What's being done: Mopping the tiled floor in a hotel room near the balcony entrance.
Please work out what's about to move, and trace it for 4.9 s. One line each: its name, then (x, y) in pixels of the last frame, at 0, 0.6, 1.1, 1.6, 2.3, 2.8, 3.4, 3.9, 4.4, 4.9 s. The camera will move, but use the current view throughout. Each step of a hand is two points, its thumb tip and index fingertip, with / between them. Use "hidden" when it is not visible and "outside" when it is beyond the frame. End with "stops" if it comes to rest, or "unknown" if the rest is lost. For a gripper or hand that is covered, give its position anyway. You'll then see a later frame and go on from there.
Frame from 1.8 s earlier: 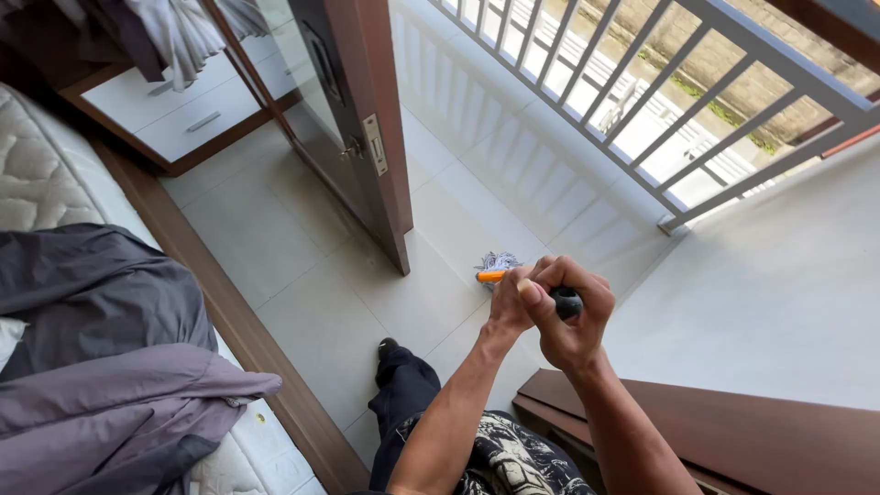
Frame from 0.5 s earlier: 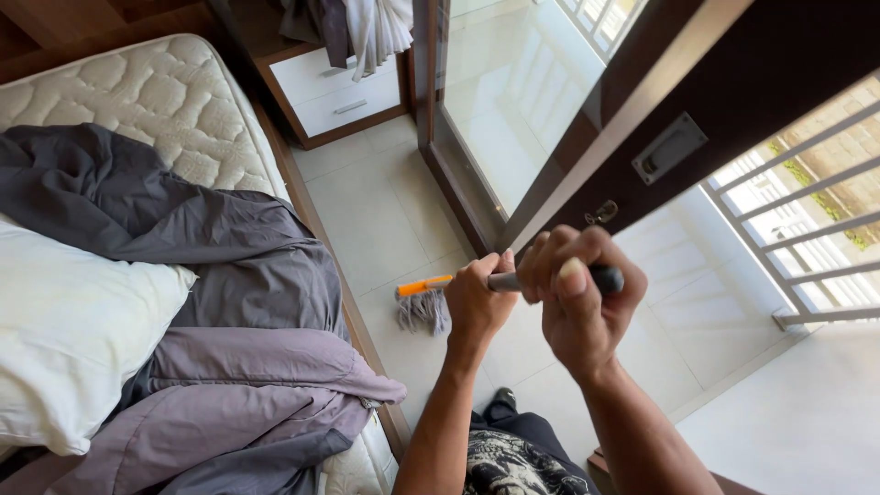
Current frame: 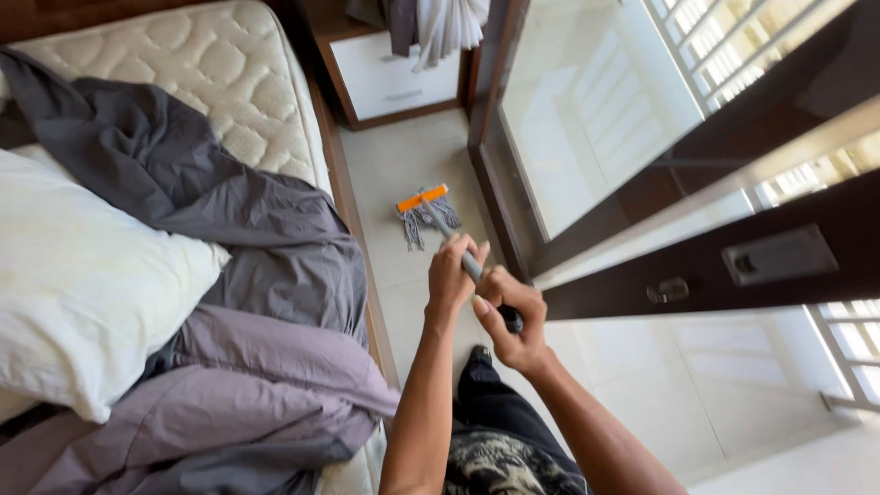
string mop with orange head and gray handle: (440, 224) (431, 155) (382, 78) (399, 65) (422, 35) (434, 38) (441, 43) (433, 47) (431, 65) (415, 71)
left hand: (488, 245)/(470, 256) (469, 207)/(466, 213) (425, 135)/(417, 142) (439, 124)/(428, 131) (466, 97)/(452, 105) (465, 98)/(455, 104) (477, 109)/(465, 117) (471, 112)/(459, 121) (458, 138)/(449, 145) (449, 147)/(440, 154)
right hand: (477, 299)/(494, 313) (461, 251)/(469, 252) (403, 133)/(405, 131) (403, 110)/(407, 112) (434, 69)/(441, 76) (435, 72)/(440, 78) (453, 80)/(460, 87) (452, 85)/(457, 92) (436, 135)/(438, 137) (430, 147)/(429, 143)

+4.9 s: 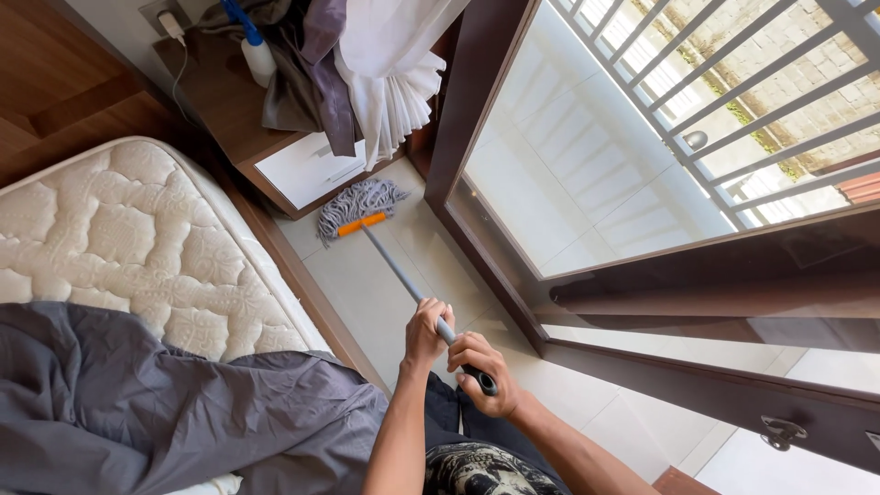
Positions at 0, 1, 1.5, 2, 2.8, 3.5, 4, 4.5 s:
string mop with orange head and gray handle: (384, 254) (311, 277) (317, 281) (367, 277) (457, 297) (607, 383) (696, 382) (708, 391)
sliding glass door with dark wood frame: (605, 172) (605, 172) (605, 172) (605, 172) (605, 172) (725, 249) (799, 185) (809, 193)
left hand: (449, 308)/(442, 320) (417, 310)/(409, 317) (410, 329)/(398, 323) (466, 323)/(453, 339) (530, 341)/(512, 356) (724, 387)/(704, 389) (816, 374)/(825, 356) (797, 369)/(794, 362)
right hand: (461, 381)/(455, 372) (401, 352)/(387, 341) (418, 384)/(414, 386) (450, 366)/(444, 367) (519, 377)/(513, 375) (849, 446)/(855, 437) outside outside

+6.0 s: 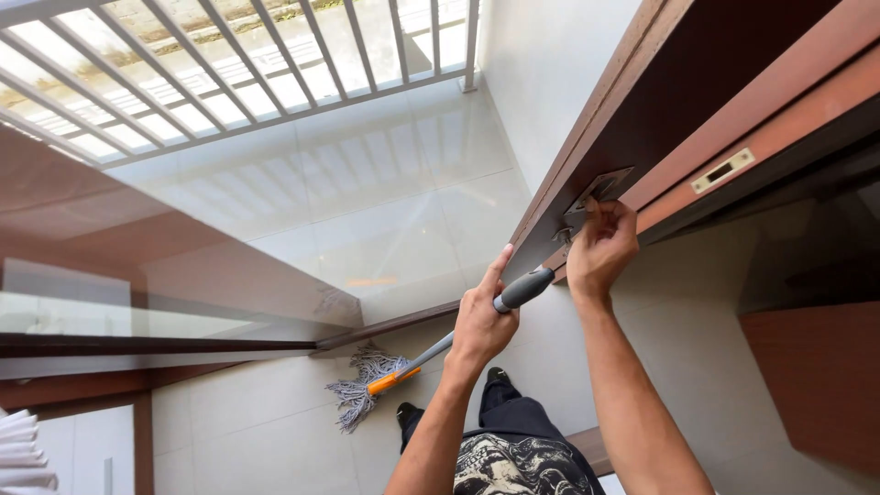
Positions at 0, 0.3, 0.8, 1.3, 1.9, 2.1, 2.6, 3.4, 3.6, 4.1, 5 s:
string mop with orange head and gray handle: (426, 356) (451, 365) (437, 397) (420, 404) (398, 432) (401, 431) (431, 399) (442, 403) (450, 400) (471, 386) (481, 383)
sliding glass door with dark wood frame: (385, 193) (421, 217) (381, 256) (393, 265) stops
small metal key on a ring: (561, 237) (561, 237) (539, 270) (521, 296) (538, 306) (549, 301) (561, 298) (568, 305) (566, 297) (592, 279) (592, 270)
left hand: (503, 303)/(506, 241) (518, 310)/(518, 250) (502, 335)/(500, 281) (505, 325)/(495, 263) (510, 332)/(503, 267) (518, 330)/(513, 265) (526, 324)/(521, 259) (531, 327)/(528, 265) (535, 325)/(534, 262) (552, 308)/(551, 250) (556, 300)/(555, 254)
right hand: (589, 200)/(598, 210) (613, 225)/(620, 228) (555, 243)/(595, 221) (546, 292)/(555, 259) (558, 289)/(553, 287) (563, 288)/(558, 290) (570, 279)/(563, 278) (580, 288)/(581, 296) (586, 285)/(581, 285) (597, 272)/(601, 278) (604, 269)/(614, 282)

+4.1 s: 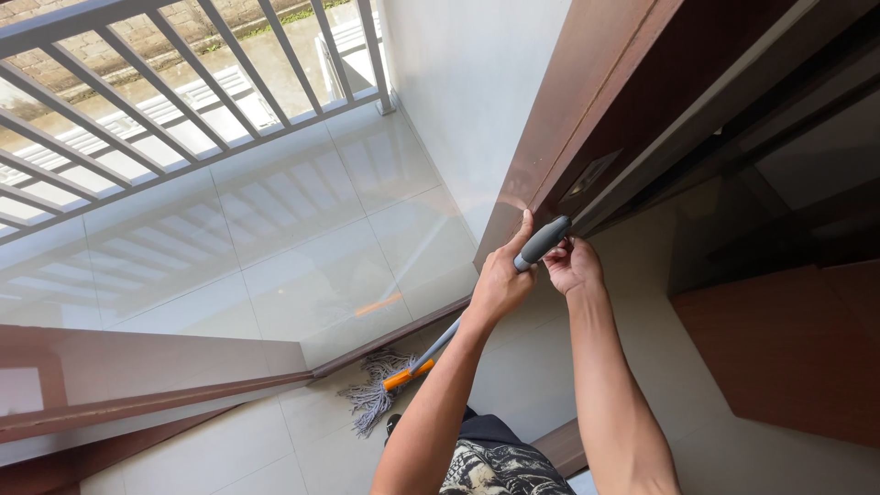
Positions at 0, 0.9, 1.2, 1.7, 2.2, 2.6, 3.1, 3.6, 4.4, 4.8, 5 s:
string mop with orange head and gray handle: (436, 346) (446, 343) (447, 339) (455, 336) (459, 329) (458, 352) (448, 387) (338, 477) outside (26, 480) (4, 466)
left hand: (524, 267)/(528, 205) (528, 258)/(530, 211) (526, 253)/(530, 212) (534, 257)/(535, 216) (541, 253)/(538, 213) (529, 266)/(530, 233) (531, 294)/(530, 289) (370, 351)/(360, 344) (111, 436)/(103, 445) (159, 428)/(170, 430) (163, 407)/(172, 411)
right hand: (563, 231)/(568, 237) (571, 229)/(581, 242) (577, 221)/(584, 225) (580, 218)/(576, 229) (586, 193)/(607, 166) (599, 220)/(614, 189) (546, 294)/(536, 271) (264, 380)/(292, 393) outside outside outside

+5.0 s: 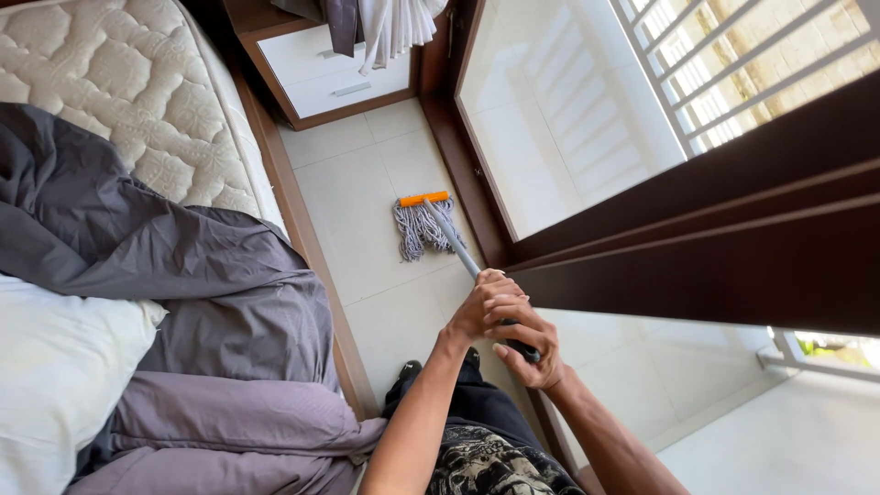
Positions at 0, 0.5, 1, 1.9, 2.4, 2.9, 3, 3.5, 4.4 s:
string mop with orange head and gray handle: (448, 234) (458, 145) (441, 39) (420, 29) (440, 61) (480, 122) (493, 146) (483, 193) (376, 217)
left hand: (526, 304)/(518, 307) (530, 214)/(522, 219) (508, 118)/(499, 124) (474, 111)/(468, 119) (516, 143)/(508, 150) (553, 188)/(542, 198) (573, 211)/(560, 223) (553, 266)/(546, 270) (485, 305)/(475, 285)
right hand: (496, 347)/(492, 336) (513, 237)/(518, 243) (492, 114)/(496, 122) (455, 113)/(457, 116) (507, 128)/(510, 144) (554, 191)/(554, 209) (581, 221)/(582, 241) (556, 290)/(559, 299) (477, 327)/(468, 317)

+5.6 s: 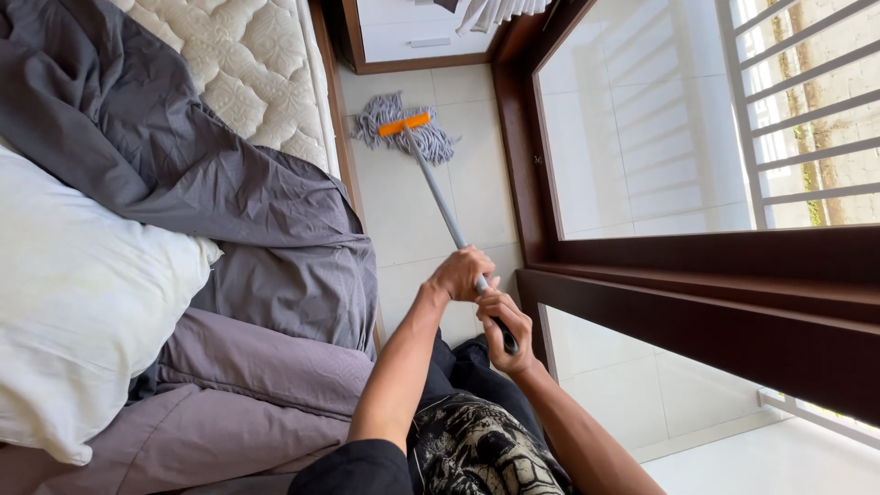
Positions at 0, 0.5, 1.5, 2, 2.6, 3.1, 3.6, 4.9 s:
string mop with orange head and gray handle: (432, 182) (399, 211) (466, 211) (476, 246) (524, 282) (552, 288) (583, 326) (531, 350)
left hand: (493, 278)/(475, 282) (486, 288)/(460, 288) (517, 300)/(509, 301) (525, 335)/(508, 335) (576, 373)/(558, 375) (587, 366)/(571, 365) (604, 395)/(593, 393) (566, 419)/(562, 422)
right hand: (489, 319)/(483, 319) (475, 335)/(464, 331) (509, 348)/(510, 351) (496, 382)/(505, 387) (560, 429)/(562, 437) (577, 427)/(577, 429) (609, 462)/(611, 462) outside

